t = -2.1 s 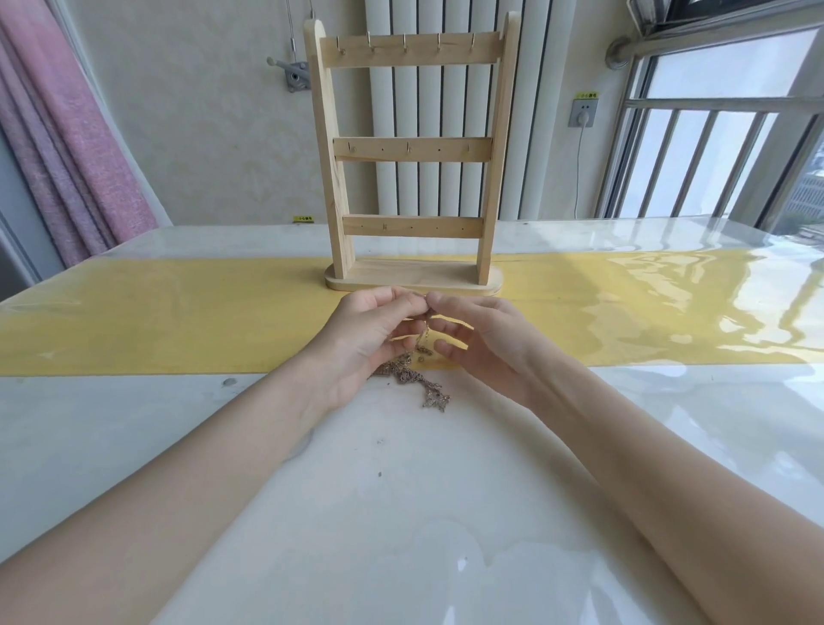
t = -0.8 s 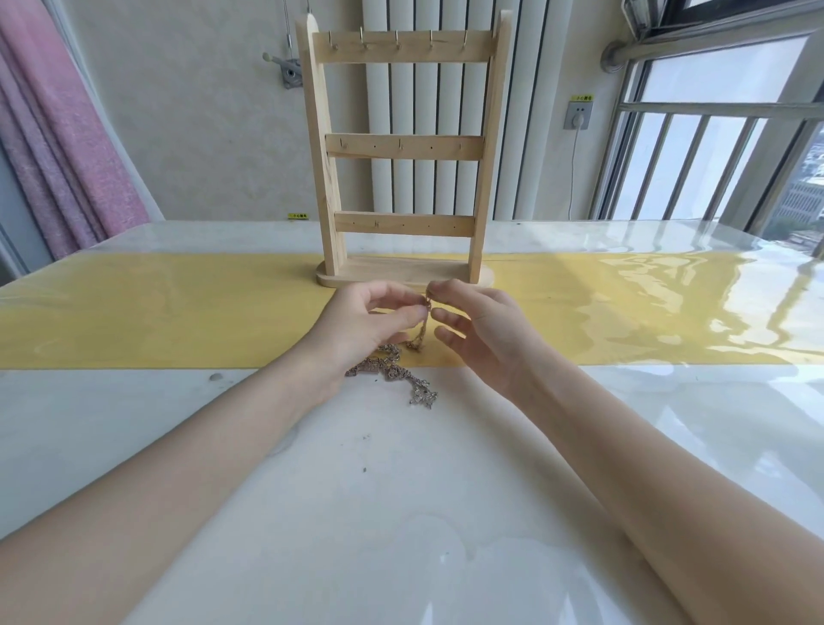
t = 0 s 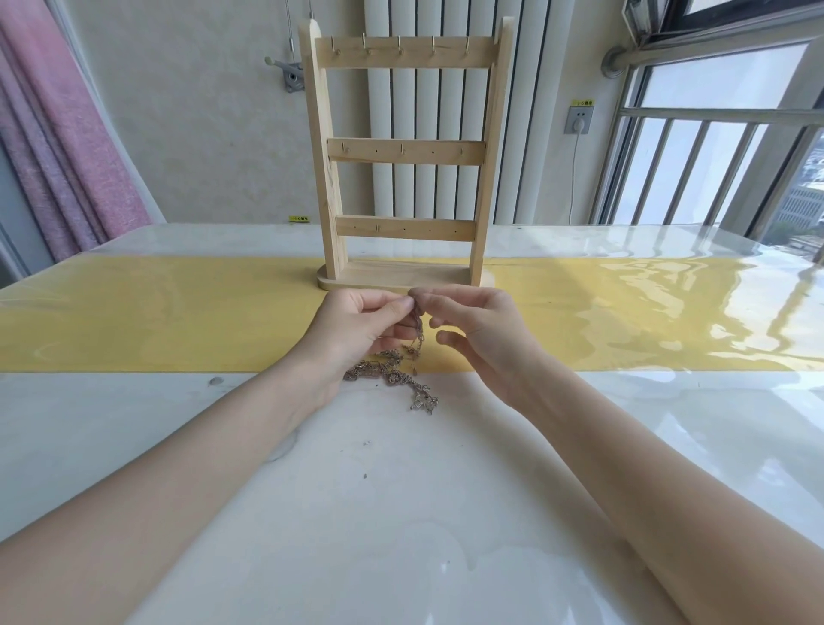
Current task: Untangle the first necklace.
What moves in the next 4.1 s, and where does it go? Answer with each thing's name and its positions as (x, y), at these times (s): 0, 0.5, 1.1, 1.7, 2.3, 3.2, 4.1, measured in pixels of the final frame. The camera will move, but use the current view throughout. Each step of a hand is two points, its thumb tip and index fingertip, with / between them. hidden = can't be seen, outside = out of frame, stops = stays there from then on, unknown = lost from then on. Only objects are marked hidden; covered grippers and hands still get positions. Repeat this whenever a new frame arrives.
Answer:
thin metal chain necklace with small pendant: (417, 322) (411, 324) (413, 339) (413, 344) (405, 341) (405, 337) (400, 318)
left hand: (410, 299)/(424, 308) (401, 297)/(411, 313) (410, 323)/(412, 336) (413, 325)/(417, 326) (403, 324)/(406, 328) (402, 316)/(406, 326) (397, 283)/(399, 295)
right hand: (416, 302)/(408, 300) (425, 297)/(427, 302) (417, 322)/(416, 325) (416, 329)/(419, 323) (405, 325)/(412, 324) (405, 320)/(402, 320) (415, 285)/(416, 292)

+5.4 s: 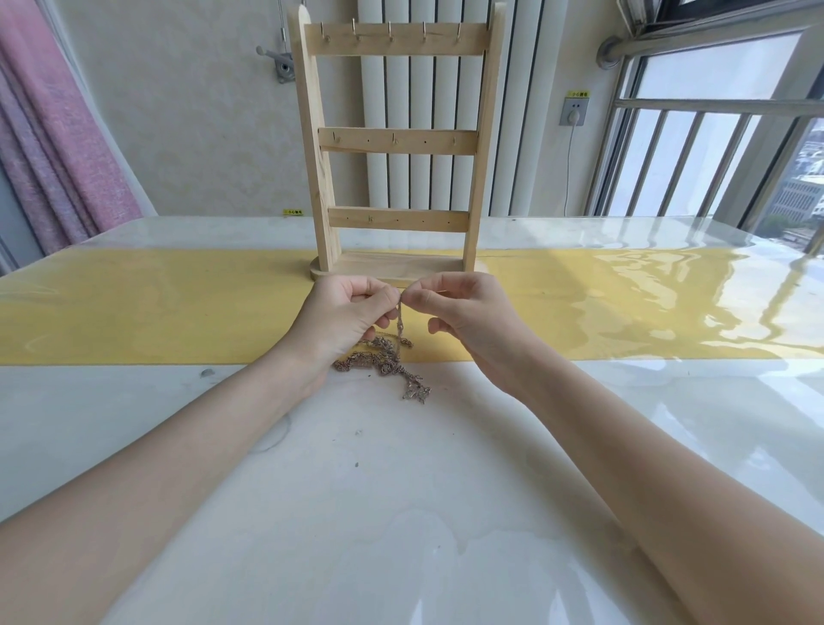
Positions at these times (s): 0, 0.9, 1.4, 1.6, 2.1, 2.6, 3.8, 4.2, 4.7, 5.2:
thin metal chain necklace with small pendant: (399, 320) (408, 327) (405, 328) (401, 326) (407, 327) (403, 338) (400, 338) (400, 342) (393, 318) (396, 320)
left hand: (396, 289)/(401, 306) (412, 311)/(408, 303) (408, 309)/(407, 311) (403, 302)/(401, 307) (408, 310)/(395, 288) (400, 315)/(384, 284) (402, 308)/(383, 276) (410, 314)/(389, 279) (395, 296)/(381, 284) (402, 298)/(381, 273)
right hand: (400, 293)/(405, 304) (408, 302)/(412, 311) (405, 300)/(407, 312) (400, 297)/(404, 311) (406, 306)/(411, 315) (401, 314)/(404, 320) (398, 302)/(405, 316) (398, 306)/(401, 323) (406, 290)/(411, 291) (398, 296)/(405, 275)

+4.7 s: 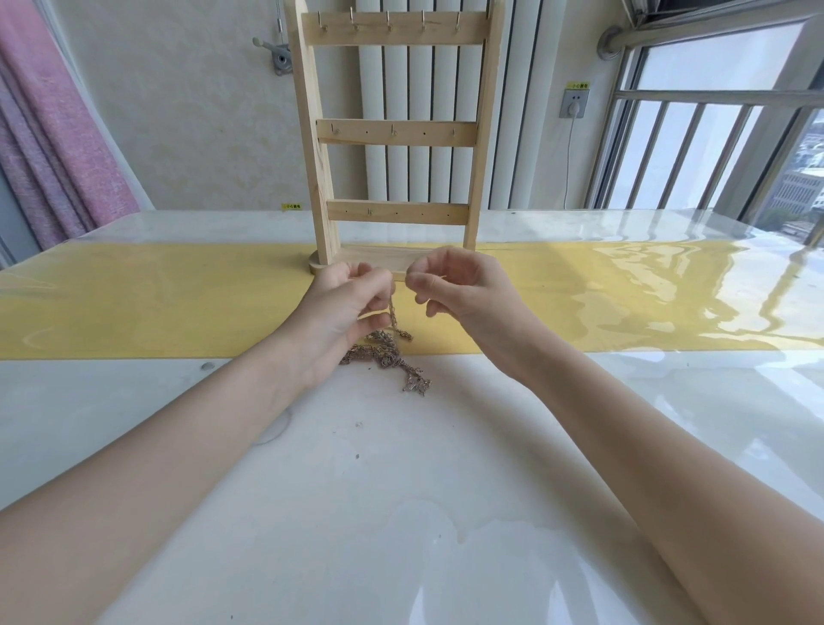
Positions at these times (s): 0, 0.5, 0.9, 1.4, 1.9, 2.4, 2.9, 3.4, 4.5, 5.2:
thin metal chain necklace with small pendant: (393, 311) (396, 313) (402, 324) (402, 330) (392, 335) (399, 332) (387, 334) (395, 306) (385, 337) (384, 312)
left hand: (395, 288)/(381, 276) (402, 291)/(381, 265) (409, 303)/(389, 273) (403, 311)/(393, 288) (405, 320)/(394, 298) (406, 308)/(394, 302) (403, 320)/(399, 313) (401, 286)/(371, 260) (409, 314)/(392, 298) (382, 294)/(374, 284)
right hand: (406, 282)/(411, 283) (398, 289)/(405, 268) (406, 303)/(409, 273) (402, 320)/(400, 284) (394, 321)/(390, 286) (394, 305)/(399, 276) (397, 322)/(386, 294) (417, 279)/(432, 251) (397, 320)/(385, 287) (401, 296)/(408, 261)

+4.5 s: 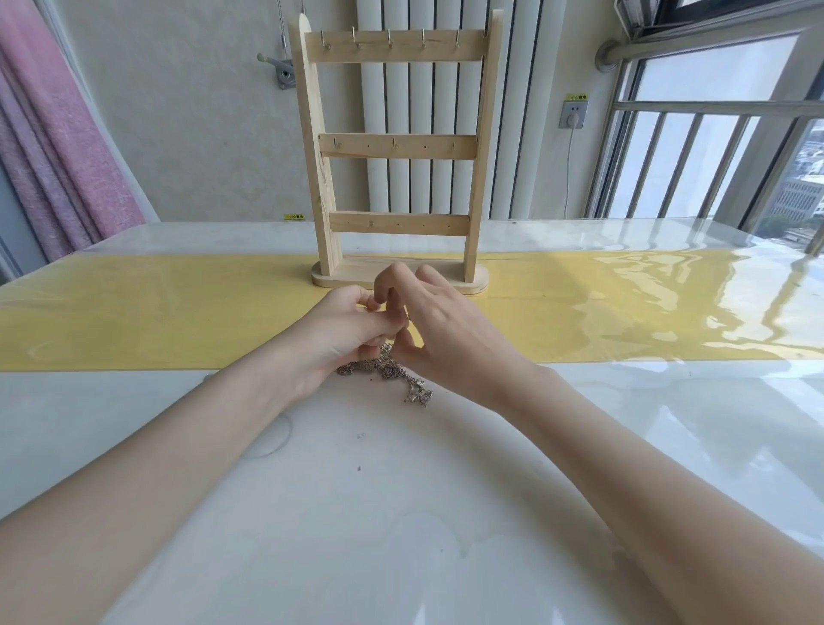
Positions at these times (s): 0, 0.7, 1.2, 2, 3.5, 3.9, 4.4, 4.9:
thin metal chain necklace with small pendant: (386, 348) (385, 323) (388, 331) (395, 319) (414, 326) (401, 315) (411, 317) (413, 319)
left hand: (410, 325)/(394, 309) (383, 305)/(375, 295) (389, 315)/(378, 301) (399, 288)/(368, 273) (417, 303)/(410, 302) (390, 287)/(383, 287) (400, 296)/(407, 295) (409, 306)/(412, 297)
right hand: (398, 331)/(386, 298) (402, 307)/(409, 272) (393, 314)/(394, 278) (393, 295)/(409, 263) (413, 300)/(422, 265) (412, 316)/(412, 292) (413, 305)/(410, 299) (411, 303)/(412, 296)

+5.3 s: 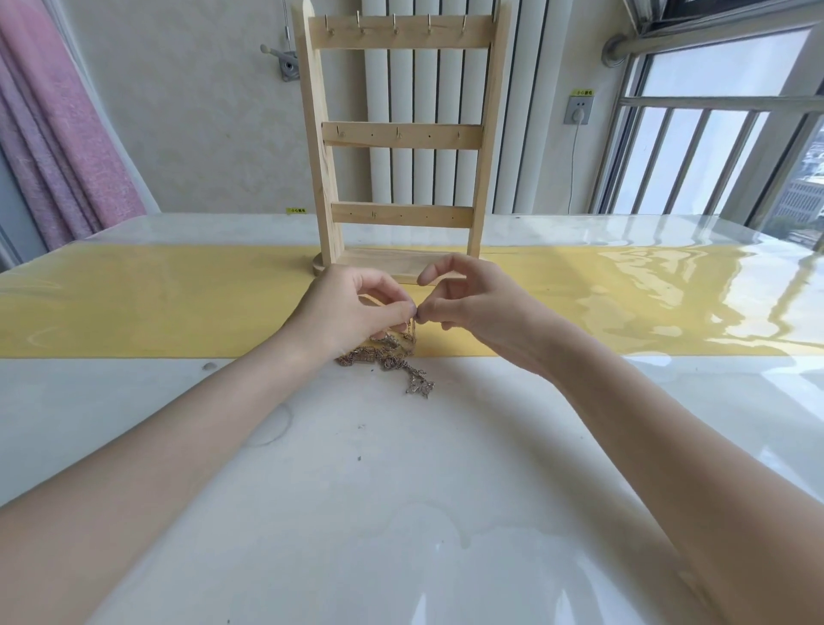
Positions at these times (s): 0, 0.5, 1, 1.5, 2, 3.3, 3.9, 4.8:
thin metal chain necklace with small pendant: (413, 327) (415, 317) (408, 315) (422, 304) (415, 321) (397, 294) (410, 291) (402, 305)
left hand: (414, 306)/(414, 309) (405, 286)/(404, 290) (408, 282)/(398, 273) (414, 303)/(416, 292) (408, 290)/(403, 271) (393, 261)/(389, 257) (401, 268)/(400, 269) (397, 273)/(399, 278)
right hand: (418, 315)/(422, 287) (424, 312)/(418, 316) (406, 299)/(419, 313) (432, 274)/(438, 278) (406, 307)/(413, 314) (394, 298)/(417, 308) (415, 281)/(425, 283) (409, 291)/(407, 302)

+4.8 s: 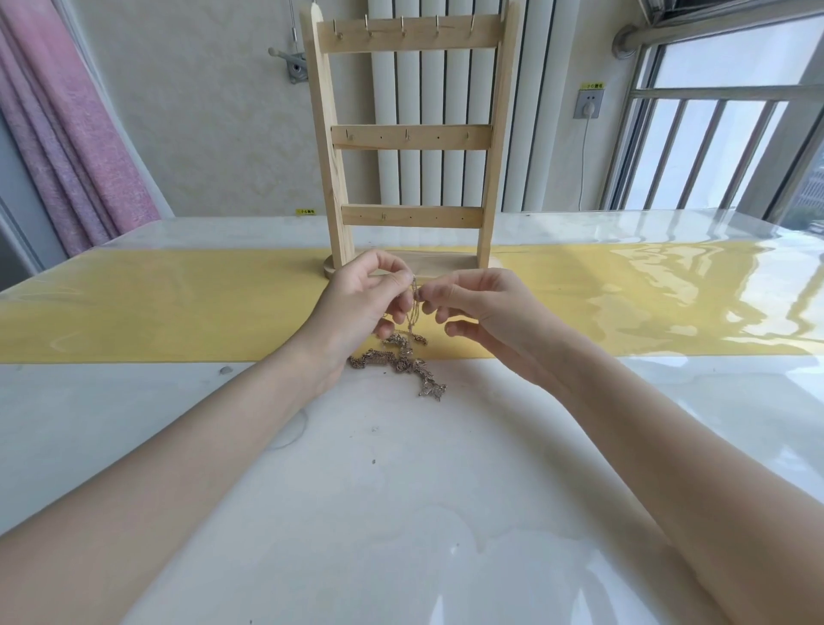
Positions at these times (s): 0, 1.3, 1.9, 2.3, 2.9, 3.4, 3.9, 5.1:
thin metal chain necklace with small pendant: (415, 307) (427, 290) (428, 293) (441, 305) (439, 322) (429, 316) (422, 319) (427, 312)
left hand: (409, 275)/(411, 280) (410, 276)/(413, 285) (401, 263)/(402, 256) (437, 312)/(445, 305) (443, 322)/(446, 317) (409, 299)/(410, 302) (409, 298)/(408, 304) (402, 292)/(403, 301)
right hand: (421, 293)/(419, 304) (446, 261)/(447, 268) (438, 271)/(445, 275) (441, 266)/(454, 278) (426, 277)/(446, 288) (443, 306)/(437, 308) (437, 325)/(417, 322) (441, 273)/(442, 277)

